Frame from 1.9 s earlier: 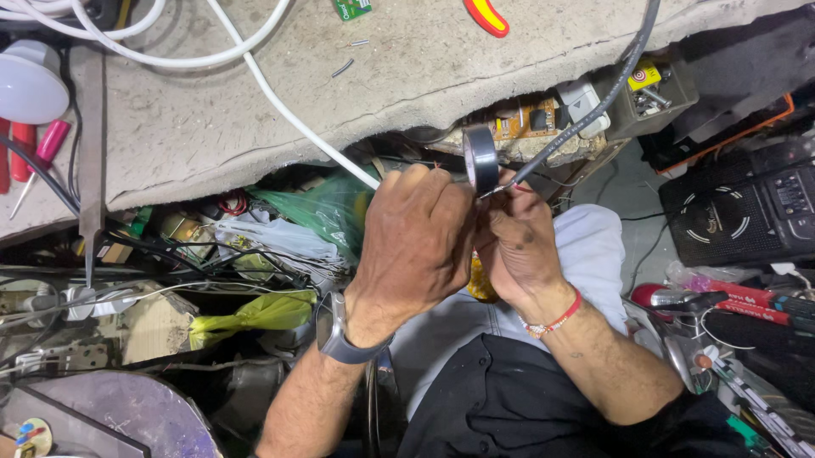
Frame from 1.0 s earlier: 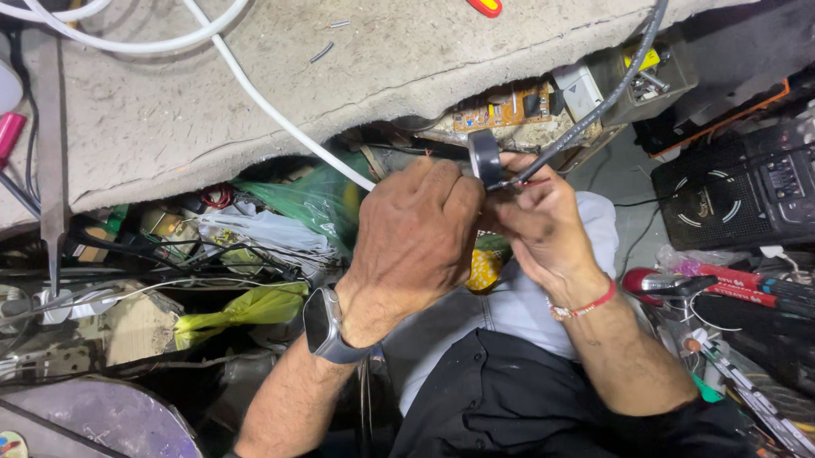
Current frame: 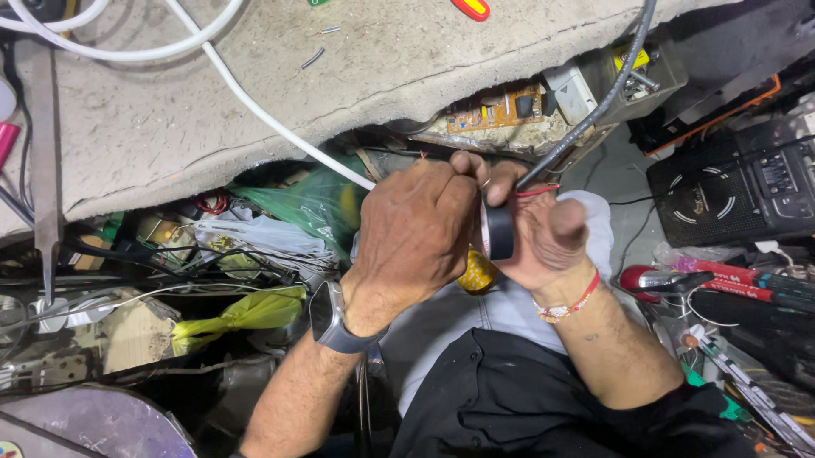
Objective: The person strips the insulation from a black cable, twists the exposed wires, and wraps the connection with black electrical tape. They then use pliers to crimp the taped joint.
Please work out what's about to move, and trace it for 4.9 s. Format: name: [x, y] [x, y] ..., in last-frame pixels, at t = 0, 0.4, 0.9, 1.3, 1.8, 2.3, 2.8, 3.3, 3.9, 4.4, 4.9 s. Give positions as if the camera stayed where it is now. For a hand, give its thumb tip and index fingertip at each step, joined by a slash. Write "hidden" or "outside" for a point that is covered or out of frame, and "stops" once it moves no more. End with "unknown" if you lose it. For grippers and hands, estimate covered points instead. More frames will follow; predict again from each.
roll of black electrical tape: [497, 229] [469, 152] [472, 168] [488, 229] [478, 244] [485, 218] [489, 190] [480, 162] [524, 231] [491, 151] [522, 229]
black cable: [599, 111] [594, 102] [593, 111] [602, 117] [585, 132] [588, 127] [588, 115] [594, 109] [611, 106] [610, 99] [613, 106]
left hand: [470, 216]/[469, 190] [464, 217]/[462, 197] [463, 223]/[460, 200] [469, 220]/[467, 190] [442, 230]/[468, 193] [450, 235]/[475, 189] [461, 221]/[457, 205] [477, 222]/[481, 203] [484, 226]/[481, 202] [483, 209]/[482, 199] [475, 226]/[484, 199]
right hand: [575, 221]/[505, 193] [477, 182]/[466, 161] [472, 201]/[465, 165] [575, 207]/[501, 185] [489, 225]/[470, 216] [487, 238]/[488, 214] [493, 223]/[497, 211] [499, 198]/[498, 167] [549, 235]/[512, 205] [540, 242]/[499, 183] [552, 229]/[507, 194]

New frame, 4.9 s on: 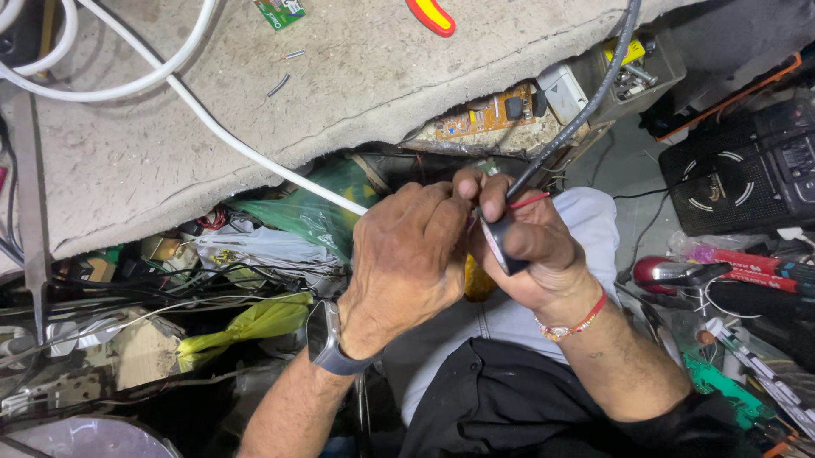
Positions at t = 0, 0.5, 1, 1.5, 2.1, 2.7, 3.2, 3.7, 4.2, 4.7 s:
roll of black electrical tape: [502, 242] [492, 220] [481, 202] [465, 197] [495, 239] [472, 183] [472, 185] [500, 235] [517, 240] [496, 187]
left hand: [455, 238]/[460, 212] [453, 233]/[455, 212] [459, 234]/[467, 210] [466, 241]/[461, 238] [465, 235]/[460, 225] [465, 234]/[458, 229] [467, 241]/[460, 230] [470, 232]/[467, 219] stops
right hand: [529, 243]/[488, 204] [545, 265]/[486, 166] [501, 239]/[491, 195] [486, 238]/[491, 221] [565, 289]/[467, 205] [490, 231]/[475, 167] [489, 214]/[485, 179] [524, 250]/[500, 164] [582, 258]/[497, 159] [504, 215]/[490, 146]

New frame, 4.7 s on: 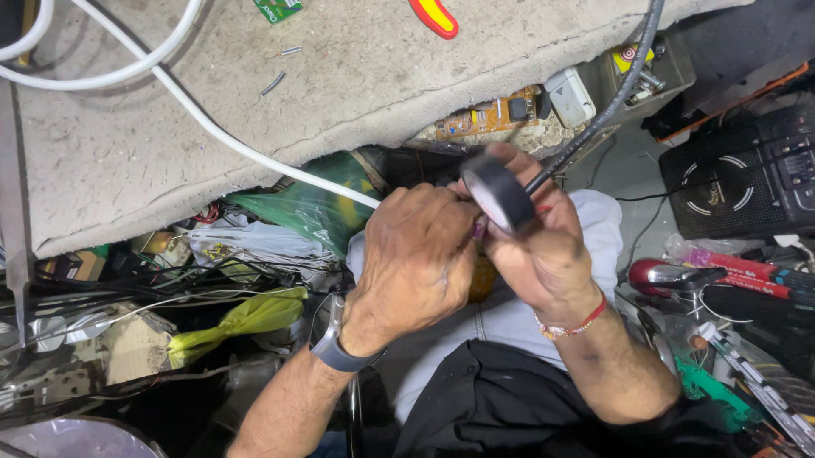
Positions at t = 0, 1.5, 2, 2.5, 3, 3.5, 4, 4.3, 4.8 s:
roll of black electrical tape: [498, 193] [516, 253] [492, 236] [476, 173] [473, 191] [503, 240] [503, 183] [481, 178] [476, 173]
black cable: [611, 108] [613, 111] [608, 109] [608, 113] [607, 112] [606, 115] [618, 106] [636, 72] [629, 80]
white cable: [201, 118] [200, 120] [194, 120] [199, 120] [198, 124] [197, 121] [202, 130] [200, 135] [234, 142]
left hand: [469, 235]/[466, 223] [473, 231]/[466, 221] [468, 234]/[459, 220] [467, 240]/[465, 221] [462, 242]/[461, 220] [464, 228]/[458, 212] [474, 228]/[476, 207] [485, 236]/[463, 151] [498, 229]/[485, 141]
right hand: [505, 224]/[493, 150] [566, 252]/[502, 159] [542, 265]/[486, 155] [477, 215]/[479, 155] [500, 241]/[505, 167] [557, 264]/[478, 167] [573, 200]/[581, 158] [527, 222]/[513, 194] [520, 219]/[517, 187]

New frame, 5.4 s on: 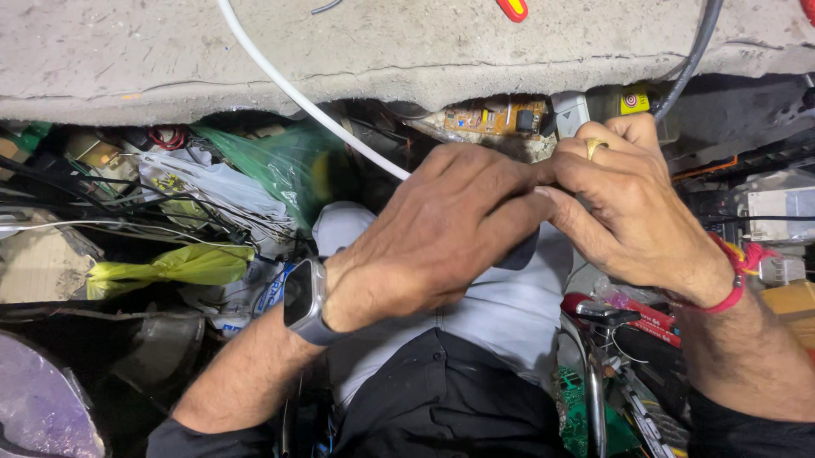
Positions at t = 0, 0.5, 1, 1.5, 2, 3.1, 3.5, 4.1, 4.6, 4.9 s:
roll of black electrical tape: [517, 248] [521, 217] [512, 175] [510, 154] [511, 239] [519, 242] [548, 132] [522, 238] [554, 149] [539, 208]
white cable: [259, 59] [281, 72] [282, 76] [278, 72] [278, 62] [285, 61] [276, 55] [268, 46] [270, 40] [269, 39]
left hand: [503, 253]/[542, 198] [528, 241]/[529, 172] [503, 215]/[519, 136] [526, 209]/[525, 82] [512, 285]/[563, 203] [515, 274]/[543, 222] [532, 172]/[581, 98] [529, 269]/[552, 198] [518, 189]/[524, 32] [537, 289]/[549, 105]
right hand: [539, 201]/[538, 189] [543, 210]/[551, 192] [534, 217]/[545, 201] [525, 212]/[545, 208] [557, 189]/[559, 188] [563, 192]/[572, 209] [565, 200]/[581, 224] [564, 191]/[571, 209] [567, 200]/[577, 221] [568, 203]/[541, 201]

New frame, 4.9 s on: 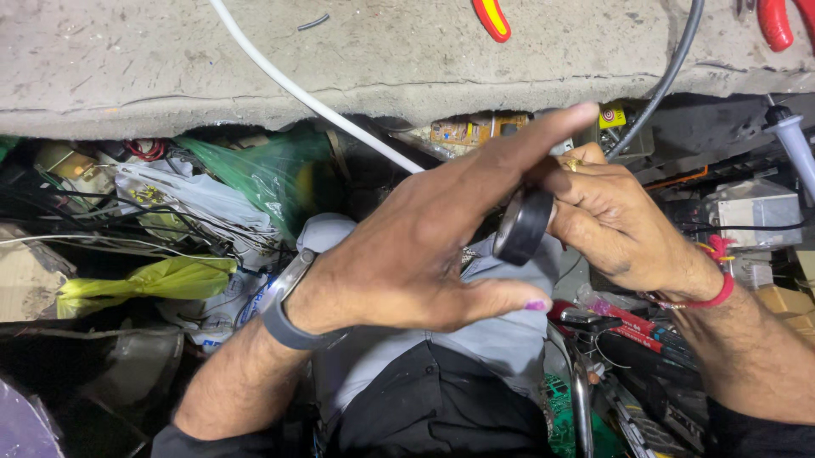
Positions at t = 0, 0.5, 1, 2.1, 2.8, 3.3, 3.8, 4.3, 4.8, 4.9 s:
roll of black electrical tape: [523, 225] [520, 171] [516, 208] [498, 249] [475, 251] [481, 212] [486, 182] [486, 179] [541, 256] [529, 251]
black cable: [643, 117] [642, 119] [640, 115] [650, 131] [606, 162] [598, 165] [592, 158] [609, 155] [621, 154] [614, 153]
left hand: [523, 303]/[532, 128] [512, 201]/[482, 60] [538, 278]/[541, 110] [505, 297]/[512, 204] [493, 277]/[524, 191] [460, 234]/[492, 201] [474, 252]/[478, 226] [477, 245]/[478, 232] [479, 240]/[478, 222] [478, 235]/[481, 220]
right hand: [551, 217]/[524, 214] [554, 209]/[558, 229] [547, 220]/[522, 223] [548, 239]/[542, 201] [498, 238]/[478, 233] [487, 231]/[492, 226] [488, 217]/[493, 202] [507, 224]/[508, 183] [605, 305]/[526, 170] [562, 271]/[514, 176]

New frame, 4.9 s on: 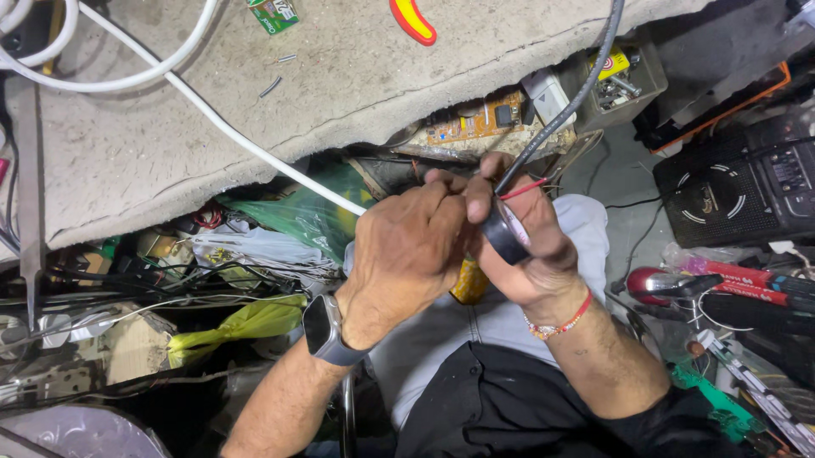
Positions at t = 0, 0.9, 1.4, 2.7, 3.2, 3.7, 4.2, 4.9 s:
roll of black electrical tape: [506, 230] [474, 205] [456, 187] [459, 210] [484, 267] [450, 194] [457, 196] [457, 225]
black cable: [572, 108] [557, 117] [550, 127] [559, 131] [554, 142] [548, 138] [557, 130] [554, 120]
white cable: [219, 121] [216, 126] [211, 125] stops
left hand: [471, 225]/[464, 211] [458, 237]/[454, 213] [458, 241]/[455, 221] [456, 244]/[454, 223] [474, 253]/[442, 245] [481, 237]/[440, 256] [452, 260]/[447, 248] [446, 248]/[444, 238]
right hand: [534, 243]/[480, 161] [493, 225]/[488, 220] [470, 217]/[472, 213] [479, 239]/[475, 188] [484, 232]/[490, 223] [501, 230]/[517, 228] [488, 235]/[485, 215] [475, 243]/[448, 194]

